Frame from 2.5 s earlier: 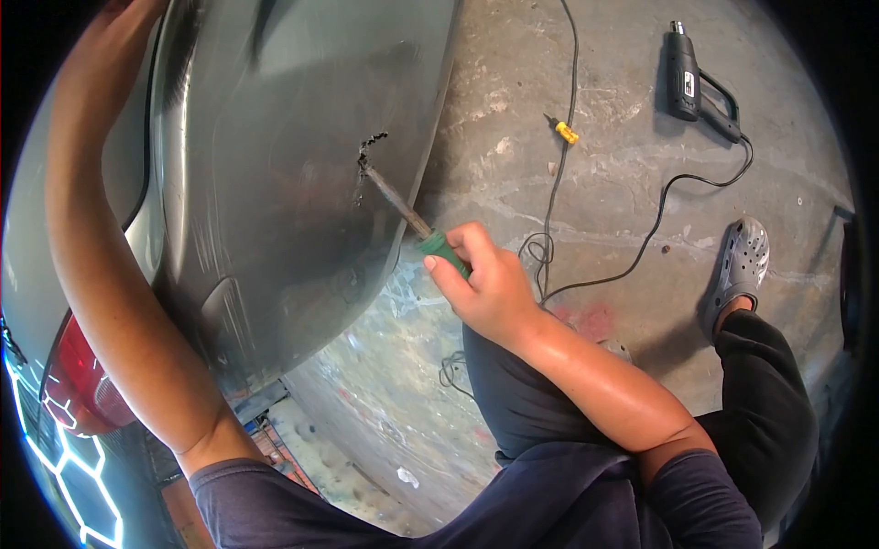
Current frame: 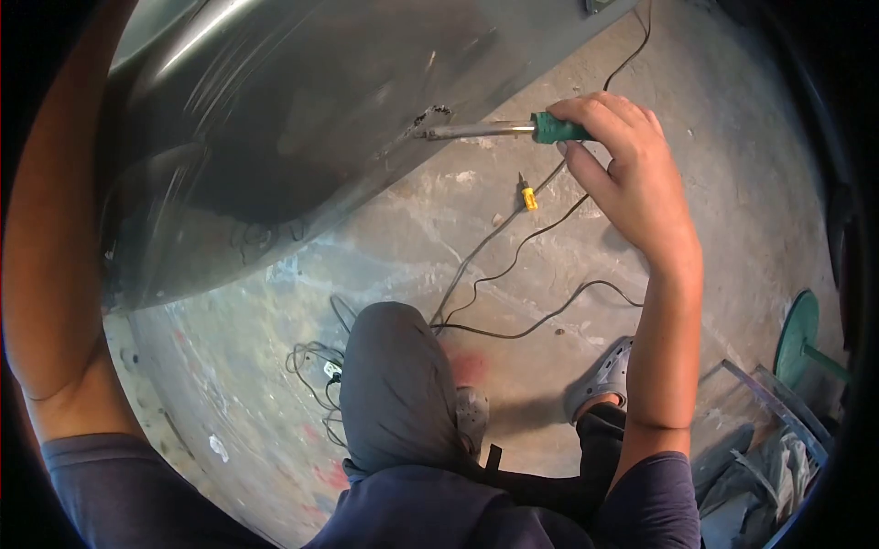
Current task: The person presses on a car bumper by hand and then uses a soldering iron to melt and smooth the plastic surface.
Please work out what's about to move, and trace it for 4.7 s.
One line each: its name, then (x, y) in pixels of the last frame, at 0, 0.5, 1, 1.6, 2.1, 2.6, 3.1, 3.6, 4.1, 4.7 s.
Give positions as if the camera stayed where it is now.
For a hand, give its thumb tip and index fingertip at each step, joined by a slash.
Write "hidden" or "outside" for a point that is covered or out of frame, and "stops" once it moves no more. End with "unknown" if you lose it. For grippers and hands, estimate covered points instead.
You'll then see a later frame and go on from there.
green-handled soldering iron: hidden hidden (530, 148) (503, 153) (502, 154) (516, 156) (432, 213) (416, 212) (424, 213) (428, 210)

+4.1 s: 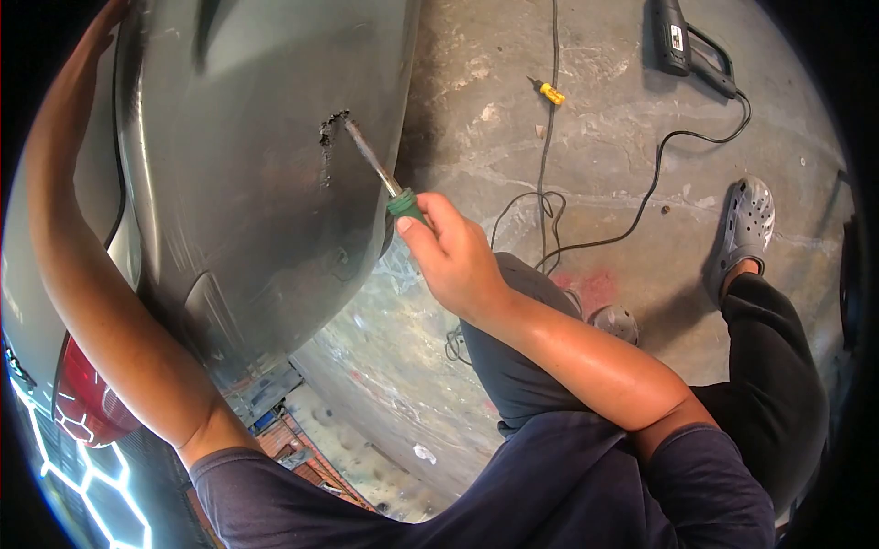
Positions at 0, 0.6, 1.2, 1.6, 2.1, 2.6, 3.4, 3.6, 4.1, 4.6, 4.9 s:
green-handled soldering iron: (396, 192) (395, 188) (397, 186) (400, 184) (399, 184) (399, 183) (408, 176) (411, 173) (408, 175) (420, 168) (420, 165)
right hand: (405, 222)/(409, 218) (404, 219)/(407, 211) (408, 218)/(420, 215) (411, 215)/(425, 217) (412, 215)/(426, 217) (411, 215)/(421, 208) (422, 207)/(442, 209) (425, 201)/(444, 201) (423, 202)/(443, 204) (435, 194)/(451, 194) (435, 187)/(447, 187)

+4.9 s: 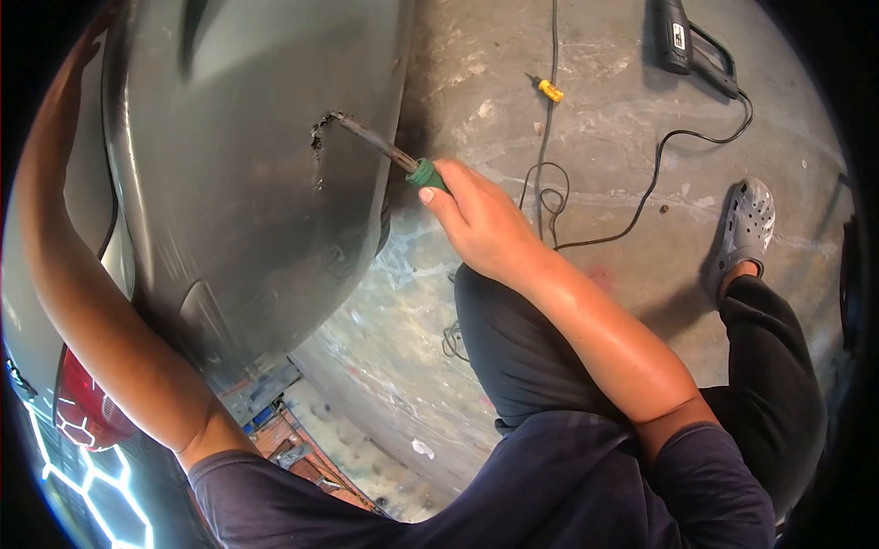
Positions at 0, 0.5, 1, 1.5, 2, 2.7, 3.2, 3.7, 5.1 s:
green-handled soldering iron: (413, 167) (419, 158) (415, 162) (413, 168) (419, 157) (419, 166) (414, 169) (414, 173) (410, 186)
right hand: (429, 190)/(441, 189) (434, 181)/(442, 175) (430, 187)/(442, 182) (426, 191)/(441, 188) (435, 179)/(447, 173) (431, 187)/(445, 191) (426, 189)/(446, 197) (424, 193)/(446, 202) (421, 207)/(438, 209)

